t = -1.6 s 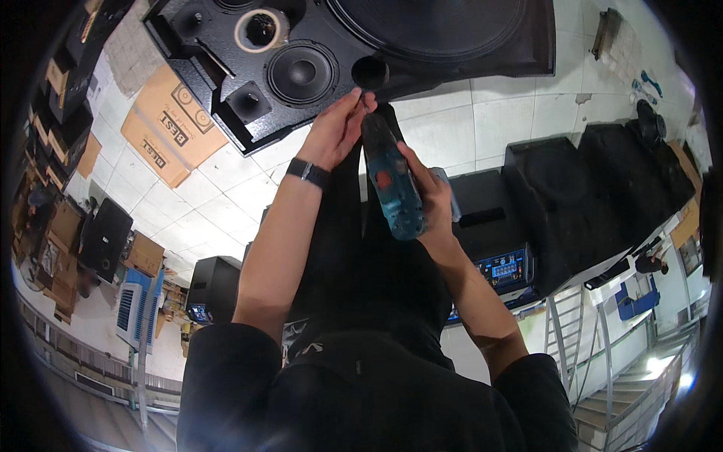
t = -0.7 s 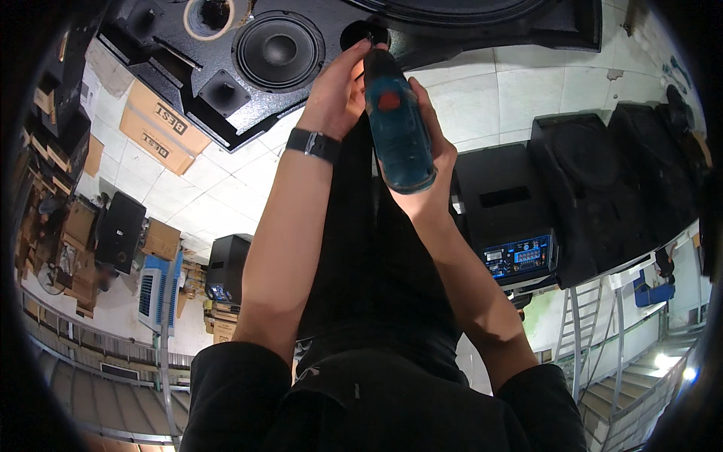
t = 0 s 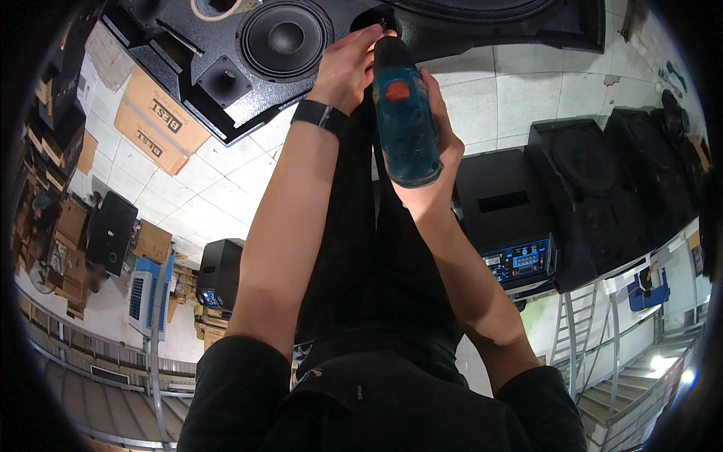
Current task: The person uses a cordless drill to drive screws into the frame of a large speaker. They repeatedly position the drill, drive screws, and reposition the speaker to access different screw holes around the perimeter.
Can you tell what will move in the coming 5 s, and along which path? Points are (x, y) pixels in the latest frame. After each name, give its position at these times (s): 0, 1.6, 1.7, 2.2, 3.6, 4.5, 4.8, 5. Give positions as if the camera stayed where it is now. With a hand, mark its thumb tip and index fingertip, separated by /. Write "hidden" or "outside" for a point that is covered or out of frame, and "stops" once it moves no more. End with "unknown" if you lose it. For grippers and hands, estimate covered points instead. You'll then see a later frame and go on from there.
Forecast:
teal cordless drill: (404, 115) (407, 111) (407, 113) (397, 144) (423, 126) (418, 111) (418, 108) (421, 103)
small black screw: (384, 25) (384, 23) (384, 24) (368, 56) (394, 29) (392, 24) stops
left hand: (380, 35)/(381, 29) (381, 30)/(384, 30) (381, 32)/(383, 31) (364, 61)/(370, 60) (387, 36)/(390, 34) (387, 29)/(388, 27) stops
right hand: (383, 132)/(425, 72) (379, 134)/(423, 73) (378, 135)/(421, 73) (373, 165)/(414, 103) (394, 139)/(437, 91) (384, 129)/(432, 76) (384, 128)/(433, 73) (389, 126)/(436, 67)

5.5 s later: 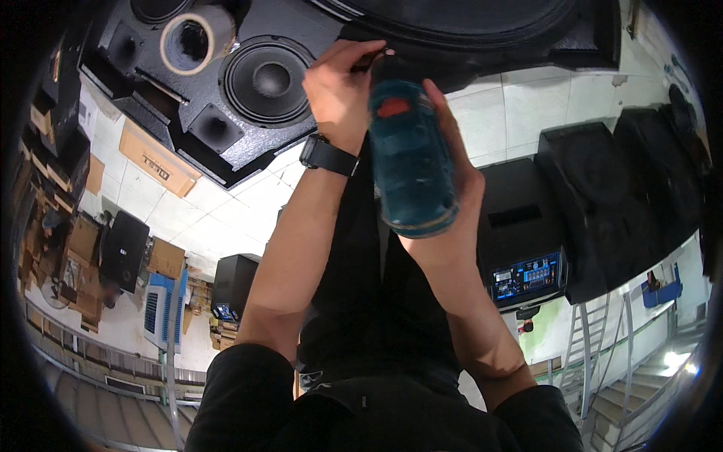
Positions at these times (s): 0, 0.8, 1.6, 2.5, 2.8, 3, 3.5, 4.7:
teal cordless drill: (408, 145) (409, 239) (444, 204) (466, 184) (481, 164) (499, 163) (530, 138) (459, 258)
small black screw: (378, 80) (362, 127) (384, 72) (302, 95) (316, 108) (322, 117) (322, 118) (382, 134)
left hand: (378, 58)/(380, 43) (350, 140)/(353, 126) (362, 72)/(389, 72) (295, 102)/(303, 98) (310, 113)/(317, 110) (317, 120)/(321, 117) (320, 122)/(321, 118) (359, 126)/(385, 115)
right hand: (378, 176)/(428, 90) (393, 263)/(419, 193) (419, 235)/(432, 186) (456, 180)/(474, 144) (469, 176)/(476, 144) (469, 180)/(475, 159) (467, 162)/(474, 153) (439, 262)/(469, 214)

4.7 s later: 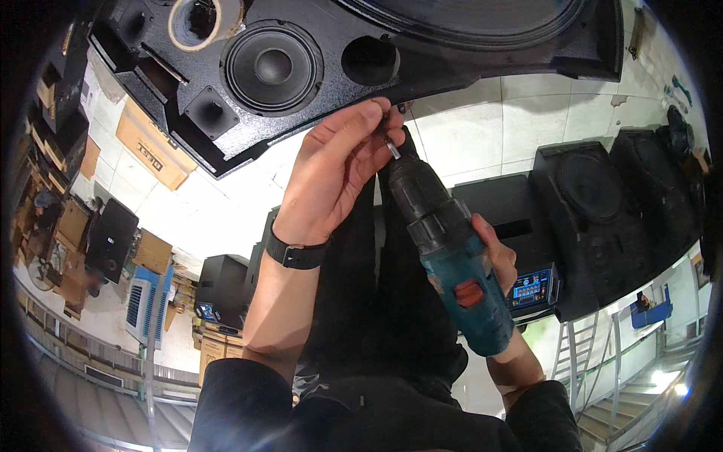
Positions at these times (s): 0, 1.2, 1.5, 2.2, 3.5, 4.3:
teal cordless drill: (454, 260) (415, 173) (412, 153) (394, 131) (479, 140) (424, 144)
small black screw: (381, 122) (387, 61) (386, 52) (385, 48) hidden hidden
left hand: (357, 111)/(385, 103) (375, 57)/(389, 63) (375, 46)/(387, 52) (378, 47)/(389, 55) (517, 104)/(499, 81) (449, 156)/(458, 138)
right hand: (431, 265)/(467, 212) (388, 196)/(439, 115) (390, 172)/(439, 99) (381, 159)/(430, 78) (449, 110)/(467, 84) (386, 136)/(402, 87)

